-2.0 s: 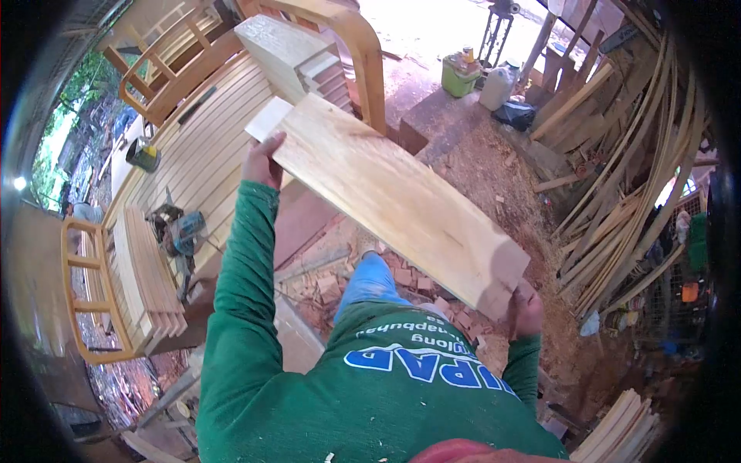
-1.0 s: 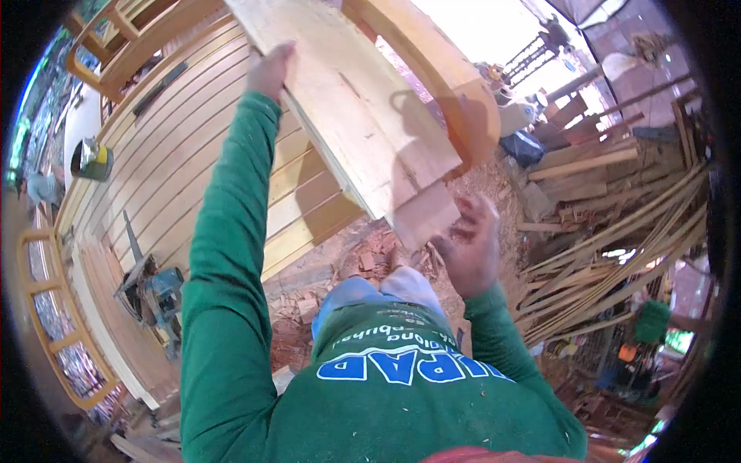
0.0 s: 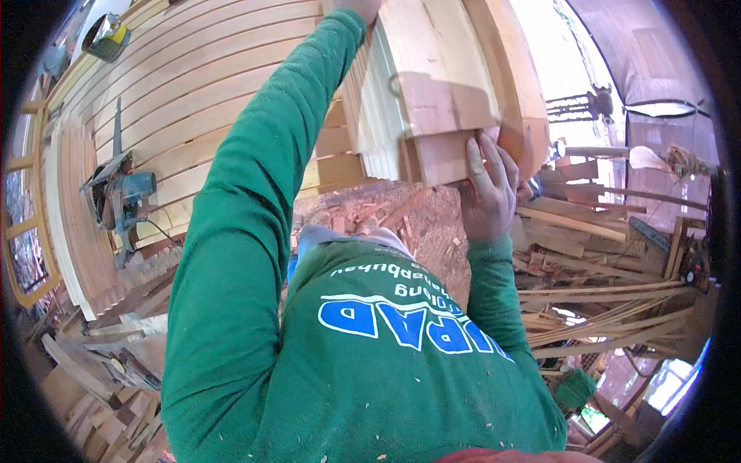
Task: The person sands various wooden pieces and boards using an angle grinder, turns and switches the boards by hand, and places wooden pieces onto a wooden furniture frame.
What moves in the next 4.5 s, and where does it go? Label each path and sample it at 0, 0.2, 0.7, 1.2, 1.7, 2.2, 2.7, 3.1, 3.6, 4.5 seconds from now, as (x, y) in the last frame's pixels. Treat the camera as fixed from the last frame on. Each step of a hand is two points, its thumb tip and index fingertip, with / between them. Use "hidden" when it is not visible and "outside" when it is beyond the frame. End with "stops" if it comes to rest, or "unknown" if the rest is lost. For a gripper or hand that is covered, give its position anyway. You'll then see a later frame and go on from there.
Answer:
wide pale wooden board with tenon ends: (434, 69) (439, 60) (419, 23) (426, 28) outside stops
pair of curved wooden boards with tenon ends: (60, 220) (60, 220) (60, 220) (60, 220) (60, 220) (60, 220) (60, 220) (66, 224) (82, 246) (105, 235)
left hand: outside outside (412, 71)/(359, 45) (418, 112)/(380, 75) (395, 204)/(379, 185) (263, 301)/(259, 300) (106, 323)/(111, 315) (89, 303)/(97, 301) (134, 319)/(133, 314) (170, 334)/(173, 319)
right hand: (461, 180)/(470, 141) (460, 181)/(472, 143) (463, 177)/(473, 140) (451, 182)/(476, 145) (462, 189)/(476, 151) (460, 177)/(476, 141) (467, 160)/(486, 127) (464, 175)/(488, 140) (460, 181)/(490, 150) (113, 304)/(115, 292)

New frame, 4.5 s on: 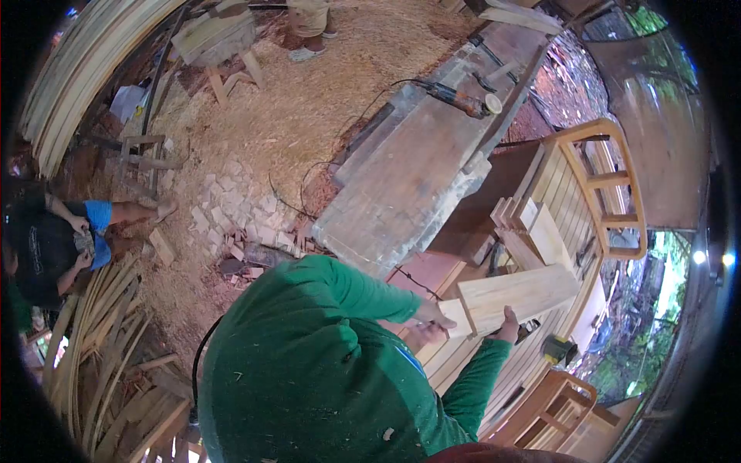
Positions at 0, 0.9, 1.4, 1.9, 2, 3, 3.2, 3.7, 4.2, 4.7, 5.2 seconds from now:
pair of curved wooden boards with tenon ends: (513, 297) (417, 258) (392, 268) (365, 291) (364, 289) (416, 175) (418, 167) (424, 171) (406, 180) (396, 197) (396, 197)
orange and black angle grinder: (463, 102) (463, 102) (463, 102) (463, 102) (463, 102) (463, 102) (463, 102) (463, 102) (463, 101) (465, 105) (441, 133)
left hand: (449, 327)/(446, 333) (413, 294)/(406, 295) (334, 269)/(328, 252) (265, 272)/(262, 266) (257, 254)/(254, 251) (232, 116)/(232, 117) (249, 145)/(248, 145) (325, 106)/(321, 106) (436, 92)/(444, 83) (453, 103)/(455, 103) (415, 98)/(425, 127)
right hand: (506, 307)/(503, 304) (404, 341)/(424, 343) (363, 351)/(383, 348) (319, 363)/(338, 365) (318, 358)/(337, 360) (379, 203)/(411, 197) (378, 203)/(410, 197) (382, 207)/(414, 195) (392, 195)/(426, 195) (403, 108)/(409, 121) (449, 103)/(456, 115)

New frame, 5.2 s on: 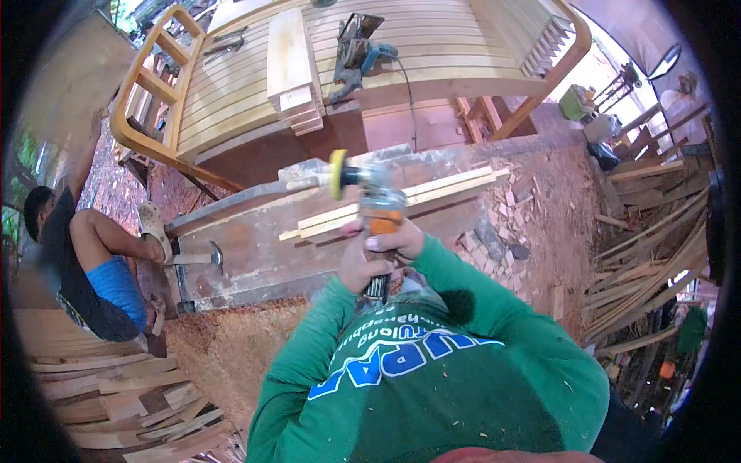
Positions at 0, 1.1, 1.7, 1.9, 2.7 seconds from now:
pair of curved wooden boards with tenon ends: (408, 197) (392, 209) (410, 213) (409, 214) (399, 228)
orange and black angle grinder: (380, 218) (433, 234) (336, 258) (329, 261) (453, 215)
left hand: (390, 267)/(389, 234) (305, 239)/(297, 216) (300, 261)/(297, 256) stops
right hand: (365, 240)/(353, 225) (417, 249)/(429, 237) (328, 281)/(344, 257) (318, 283)/(338, 260) (438, 228)/(453, 219)

